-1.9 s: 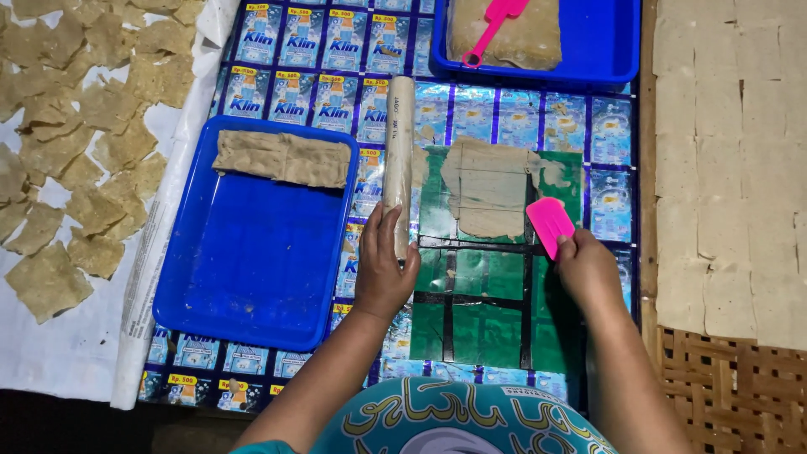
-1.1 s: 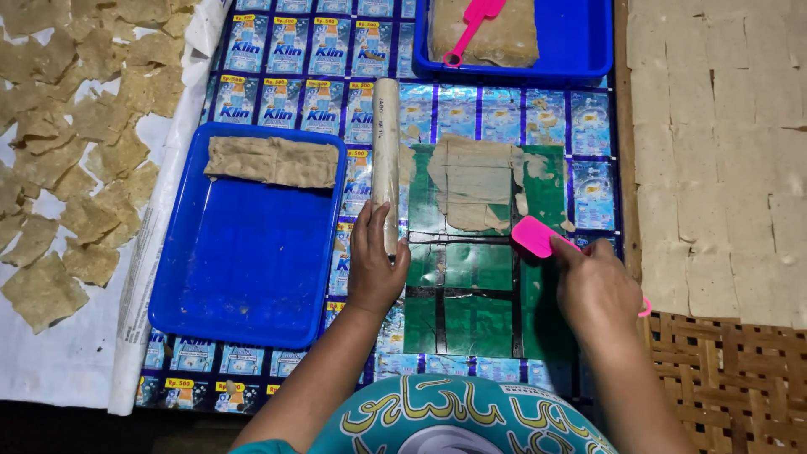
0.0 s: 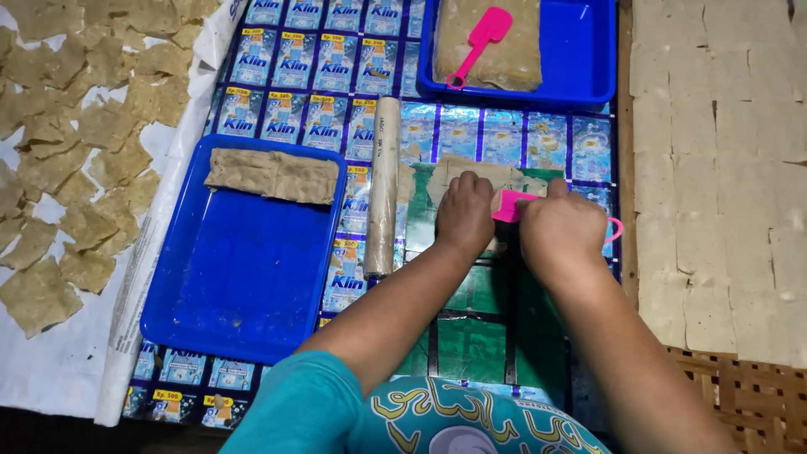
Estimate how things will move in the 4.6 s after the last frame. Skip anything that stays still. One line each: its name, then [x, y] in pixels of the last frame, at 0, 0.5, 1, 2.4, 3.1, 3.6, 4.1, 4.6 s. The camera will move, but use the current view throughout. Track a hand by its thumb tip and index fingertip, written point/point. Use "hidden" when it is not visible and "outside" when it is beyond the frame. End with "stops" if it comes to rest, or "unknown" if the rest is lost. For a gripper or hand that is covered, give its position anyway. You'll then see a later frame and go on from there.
pink spatula: [555, 217] [564, 235] stops
thin dough square: [483, 204] [439, 187] [465, 211] [769, 394] outside outside outside outside
left hand: [492, 203]/[483, 194] [430, 177]/[431, 162] [450, 191]/[459, 187] [571, 351]/[589, 335] [584, 347]/[597, 335] [585, 351]/[600, 339] stops
right hand: [537, 215]/[544, 215] [552, 246]/[545, 224] [495, 209]/[484, 203] outside/[805, 388] outside outside outside outside

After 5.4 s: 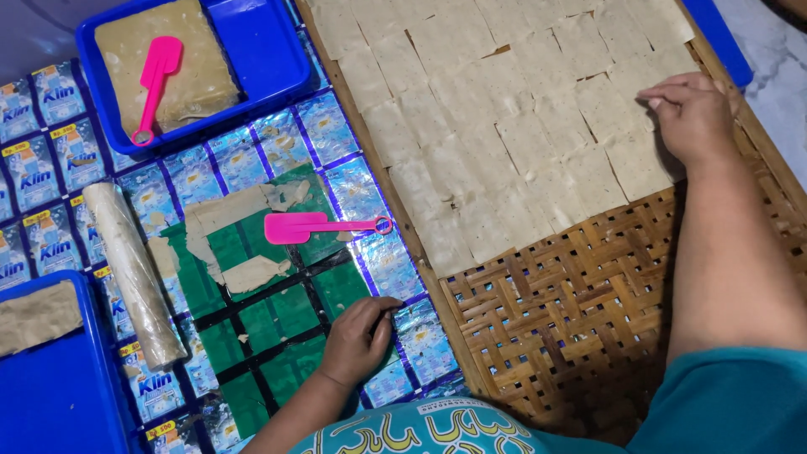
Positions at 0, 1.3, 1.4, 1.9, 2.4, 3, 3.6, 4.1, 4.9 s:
plastic-wrapped rolling pin: [134, 275] [134, 275] [134, 275] [134, 275] [134, 275] [134, 275] [134, 275] [135, 263] [238, 222]
pink spatula: [327, 227] [357, 199] [366, 178] [311, 172] [328, 175] [304, 257] [304, 190] [367, 181] [362, 199]
flattened dough sheet: [231, 208] [231, 208] [231, 208] [248, 204] [240, 215] [247, 216] [249, 212] [208, 239] [208, 239]
left hand: [386, 319]/[397, 303] [219, 304]/[229, 286] [204, 278]/[212, 258] [212, 209]/[221, 187] [217, 246]/[230, 230] [251, 282]/[251, 268] [247, 219]/[245, 216] [185, 263]/[151, 240] [223, 248]/[224, 212]
right hand: [655, 102]/[643, 103] [363, 214]/[363, 203] [368, 190]/[373, 183] [306, 182]/[320, 179] [330, 186]/[338, 177] [298, 272]/[300, 262] [297, 206]/[303, 197] [360, 199]/[369, 176] [267, 191]/[290, 188]

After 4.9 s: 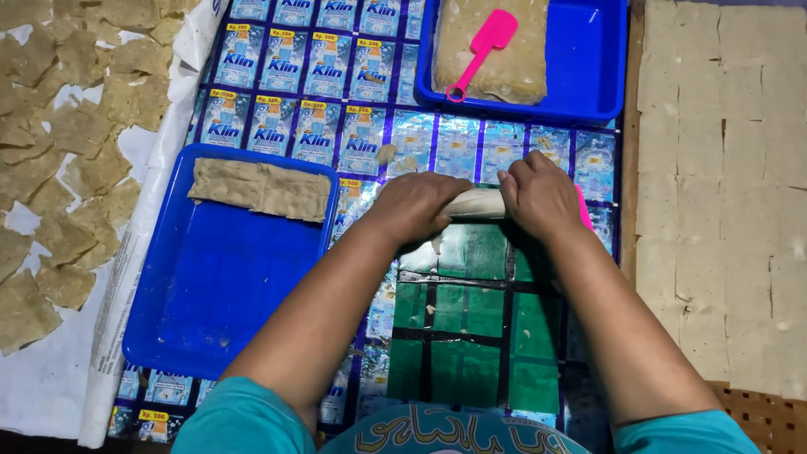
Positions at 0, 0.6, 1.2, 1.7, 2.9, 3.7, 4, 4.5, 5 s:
plastic-wrapped rolling pin: [477, 203] [470, 201] [473, 212] [462, 226] [455, 193] [455, 231] [453, 233] [459, 199] [459, 188]
left hand: [444, 216]/[466, 184] [430, 163]/[431, 127] [438, 201]/[429, 170] [428, 222]/[421, 196] [411, 169]/[407, 130] [408, 257]/[404, 223] [413, 254]/[403, 217] [421, 164]/[412, 131] [413, 137]/[397, 93]
right hand: [501, 178]/[517, 183] [506, 165]/[510, 130] [501, 202]/[522, 172] [489, 225]/[513, 192] [486, 165]/[508, 128] [488, 256]/[515, 213] [485, 255]/[516, 212] [489, 163]/[503, 130] [485, 128]/[512, 88]

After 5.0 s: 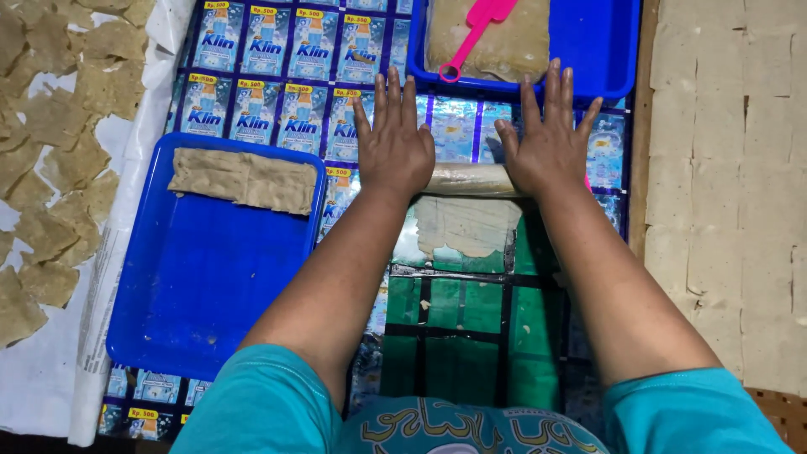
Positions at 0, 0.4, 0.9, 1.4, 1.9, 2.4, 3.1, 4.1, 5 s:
plastic-wrapped rolling pin: [469, 180] [469, 214] [479, 268] [393, 203] [384, 214] [387, 214] [391, 207] stops
pink spatula: [597, 237] [597, 237] [597, 237] [602, 242] [530, 318] [532, 285] [542, 213] [461, 280] [507, 188]
left hand: [421, 129]/[404, 79] [431, 196]/[426, 158] [440, 290]/[424, 245] [393, 280]/[361, 246] [386, 282]/[364, 251] [388, 280]/[368, 251] stops
right hand: [500, 119]/[531, 74] [504, 193]/[514, 156] [579, 259]/[585, 242] [598, 239]/[626, 224] [525, 310]/[538, 300] [534, 275]/[546, 269] [541, 201]/[557, 194] [459, 269]/[473, 256] [496, 193]/[506, 167]

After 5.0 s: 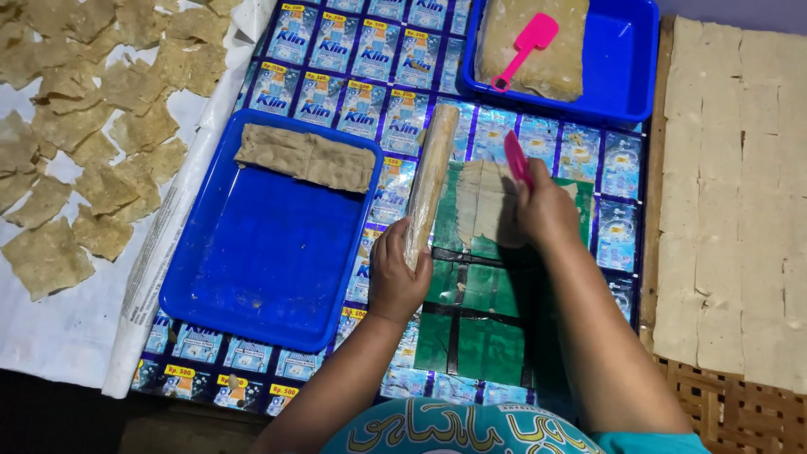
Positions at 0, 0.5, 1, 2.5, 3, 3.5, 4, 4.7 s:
pink spatula: [527, 183] [604, 234] [588, 232] [602, 186] [541, 170] [579, 203] [598, 222] [554, 217]
right hand: [518, 186]/[525, 167] [590, 245]/[585, 236] [576, 243]/[571, 237] [587, 190]/[584, 192] [524, 176]/[526, 177] [564, 206]/[564, 204] [580, 224]/[580, 227] [542, 228]/[538, 213]

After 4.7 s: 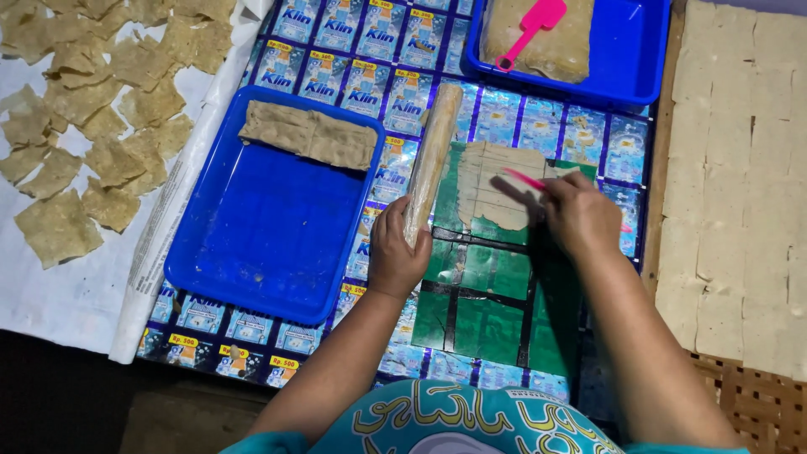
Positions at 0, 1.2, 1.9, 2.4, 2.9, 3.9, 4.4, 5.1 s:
pink spatula: [562, 198] [605, 232] [553, 225] [561, 220] [602, 214] [613, 208] [596, 245] [615, 255]
thin dough square: hidden [510, 190] [510, 190] [510, 190] [510, 190] [516, 178] [471, 147] [591, 276]
left hand: [423, 228]/[410, 199] [424, 231]/[412, 201] [425, 233]/[413, 203] [425, 233]/[413, 203] [428, 235]/[412, 203] [520, 184]/[522, 171] [470, 142]/[468, 139] [585, 253]/[589, 253]
right hand: [550, 209]/[546, 195] [606, 223]/[607, 225] [551, 234]/[556, 225] [557, 226]/[564, 221] [597, 230]/[604, 209] [574, 200]/[595, 206] [560, 239]/[558, 217] [620, 295]/[617, 281]

